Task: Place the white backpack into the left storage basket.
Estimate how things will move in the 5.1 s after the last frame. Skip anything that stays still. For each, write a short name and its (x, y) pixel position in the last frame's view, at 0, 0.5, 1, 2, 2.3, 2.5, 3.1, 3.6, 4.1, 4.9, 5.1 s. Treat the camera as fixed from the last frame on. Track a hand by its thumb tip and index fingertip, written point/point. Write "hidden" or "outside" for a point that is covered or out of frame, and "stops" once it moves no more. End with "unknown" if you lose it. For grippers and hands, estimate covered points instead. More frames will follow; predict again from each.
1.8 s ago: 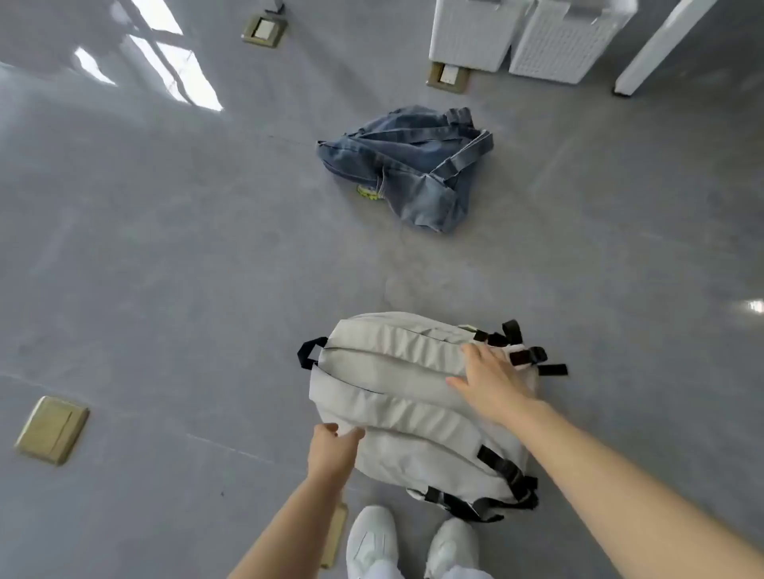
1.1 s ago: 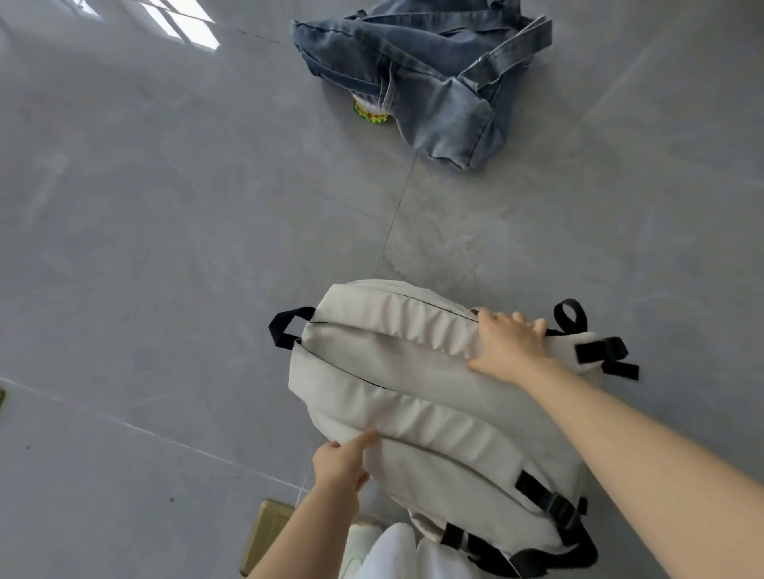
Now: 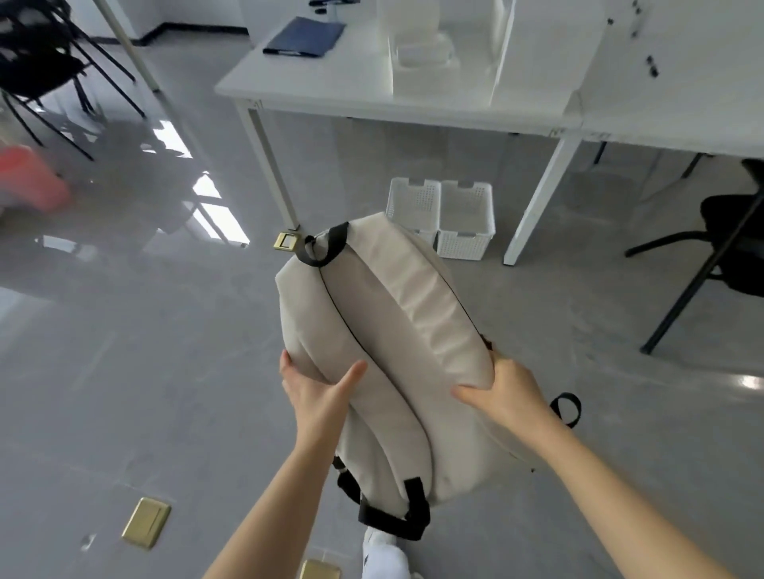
white backpack: (394, 364) (409, 263) (453, 177) (390, 168) (380, 179) (383, 181) (408, 182) (418, 176) (424, 179) (428, 171) (428, 170)
left hand: (364, 362)/(288, 343) (374, 267)/(334, 252) (420, 170)/(384, 181) (378, 185)/(370, 200) (380, 192)/(375, 197) (384, 191)/(382, 189) (409, 177)/(409, 172) (426, 215)/(393, 212) (434, 228)/(407, 210) (429, 224)/(405, 216) (427, 215)/(408, 197)
right hand: (452, 391)/(463, 367) (469, 281)/(482, 262) (495, 185)/(507, 181) (429, 166)/(423, 156) (413, 170)/(409, 163) (409, 169)/(407, 164) (408, 154)/(411, 162) (427, 154)/(426, 154) (434, 157)/(431, 155) stops

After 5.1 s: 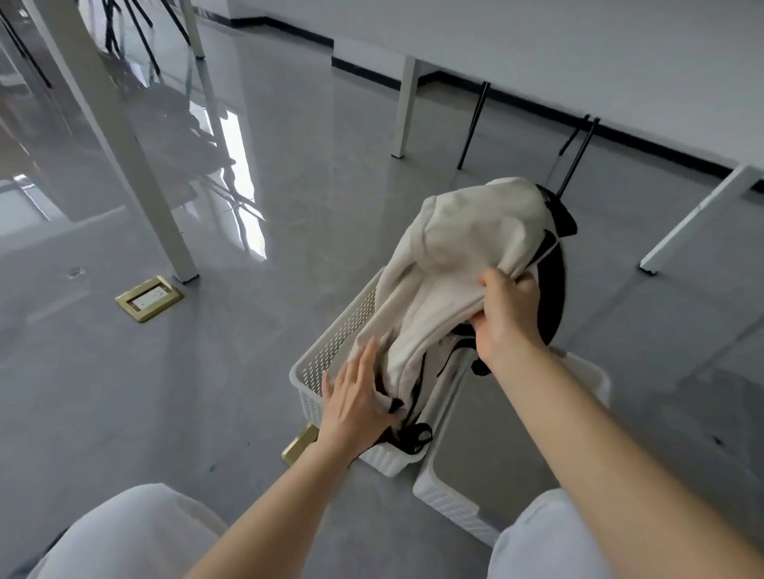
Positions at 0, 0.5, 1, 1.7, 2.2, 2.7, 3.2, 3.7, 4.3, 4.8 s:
white backpack: (451, 293) (393, 318) (377, 339) (414, 327) (431, 325) (415, 327) (394, 346) (385, 331) (377, 304) (366, 301)
left hand: (405, 407)/(373, 335) (419, 366)/(368, 308) (347, 345)/(349, 349) (377, 347)/(387, 323) (382, 248)/(389, 270) (398, 232)/(386, 242) (423, 255)/(412, 251) (387, 229)/(381, 238) (355, 154)/(361, 161) (356, 139)/(360, 145)
right hand: (479, 281)/(487, 262) (405, 320)/(422, 293) (459, 294)/(467, 281) (453, 266)/(468, 271) (506, 260)/(509, 266) (477, 277)/(480, 290) (489, 179)/(410, 229) (388, 343)/(390, 317) (432, 372)/(414, 365) (453, 353)/(456, 316)

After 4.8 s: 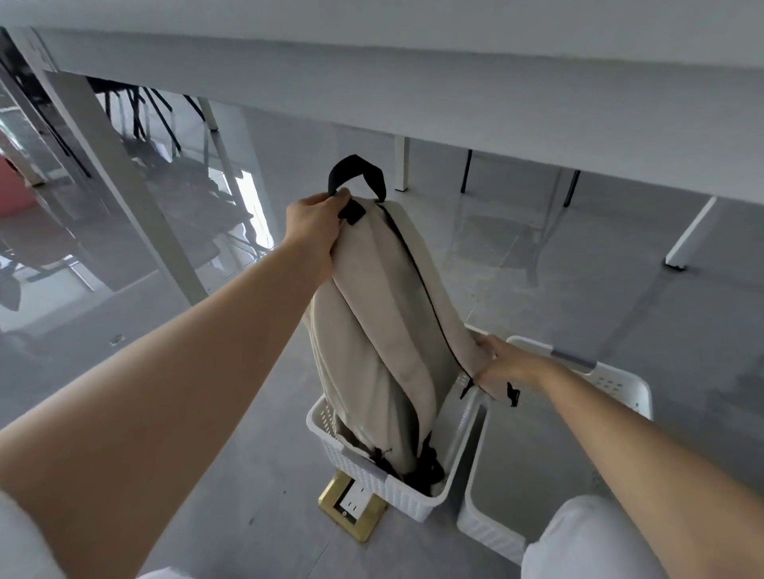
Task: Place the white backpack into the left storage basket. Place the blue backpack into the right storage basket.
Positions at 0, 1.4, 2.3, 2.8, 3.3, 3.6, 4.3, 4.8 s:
white backpack: (380, 340) (422, 364) (394, 356) (398, 343) (378, 350) stops
blue denim backpack: outside outside outside outside outside outside outside (158, 563)
left hand: (351, 194)/(354, 199) (395, 352)/(387, 339) (348, 369)/(346, 383) (281, 462)/(283, 459) outside outside outside (47, 578)/(90, 562)
right hand: (474, 381)/(473, 343) (453, 280)/(455, 270) (360, 350)/(378, 320) (339, 365)/(335, 340) outside/(198, 574) outside outside (214, 444)/(202, 474)

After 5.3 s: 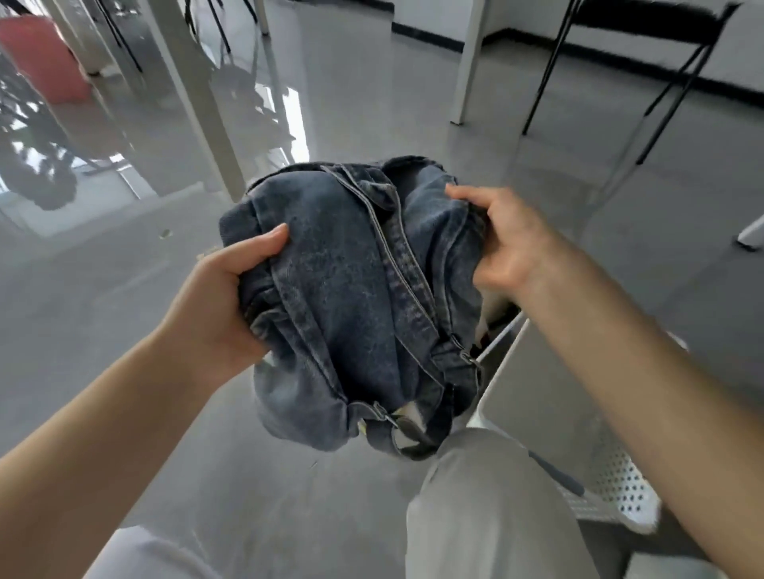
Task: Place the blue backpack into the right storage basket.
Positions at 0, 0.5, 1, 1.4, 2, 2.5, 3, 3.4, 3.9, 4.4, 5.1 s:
blue denim backpack: (358, 304) (584, 325) (620, 390) (630, 400) (674, 342) (644, 393) (621, 385) (613, 377) (606, 405) (650, 391) (634, 404)
left hand: (289, 235)/(324, 236) (556, 265)/(576, 280) (665, 337)/(668, 318) (642, 420)/(646, 371) (583, 362)/(562, 356) (539, 429)/(536, 410) (516, 425)/(479, 408) (515, 445)/(471, 420) (637, 295)/(627, 316) (685, 342)/(638, 371) (665, 337)/(645, 347)
right hand: (439, 196)/(419, 207) (668, 220)/(646, 229) (694, 249)/(681, 286) (704, 304)/(699, 302) outside (716, 345)/(727, 334) (667, 304)/(676, 298) (656, 294)/(666, 293) (607, 328)/(597, 310) (724, 322)/(726, 325) (692, 313)/(627, 342)

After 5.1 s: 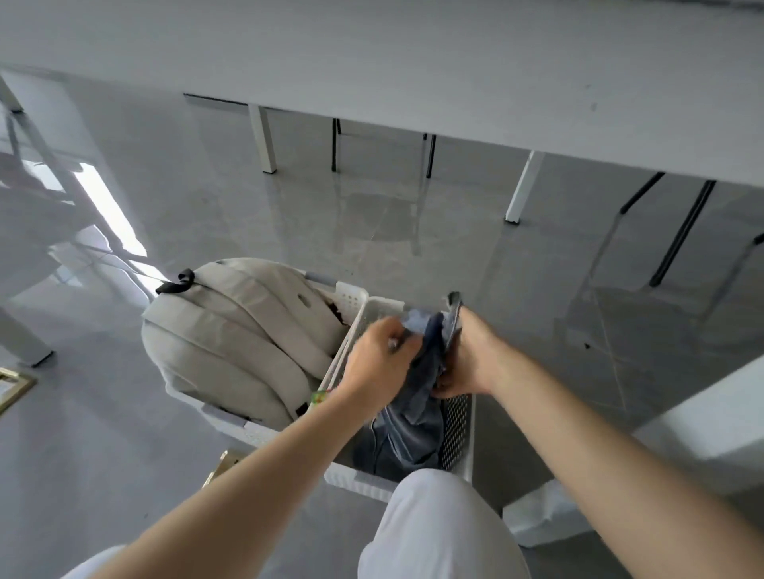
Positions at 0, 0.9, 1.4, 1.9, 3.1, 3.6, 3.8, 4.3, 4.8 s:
blue denim backpack: (412, 400) (430, 397) (416, 363) (391, 388) (355, 371) (353, 376) (351, 375) (357, 391) (390, 372)
left hand: (417, 333)/(408, 346) (417, 374)/(414, 389) (385, 269)/(368, 301) (405, 329)/(400, 326) (334, 254)/(342, 268) (326, 266)/(339, 281) (330, 269)/(341, 286) (343, 288)/(348, 307) (335, 362)/(347, 361)
right hand: (435, 304)/(404, 344) (489, 313)/(428, 325) (563, 252)/(504, 264) (418, 283)/(408, 285) (397, 454)/(407, 423) (404, 325)/(415, 343) (453, 263)/(446, 276) (371, 311)/(373, 319) (422, 256)/(425, 263)

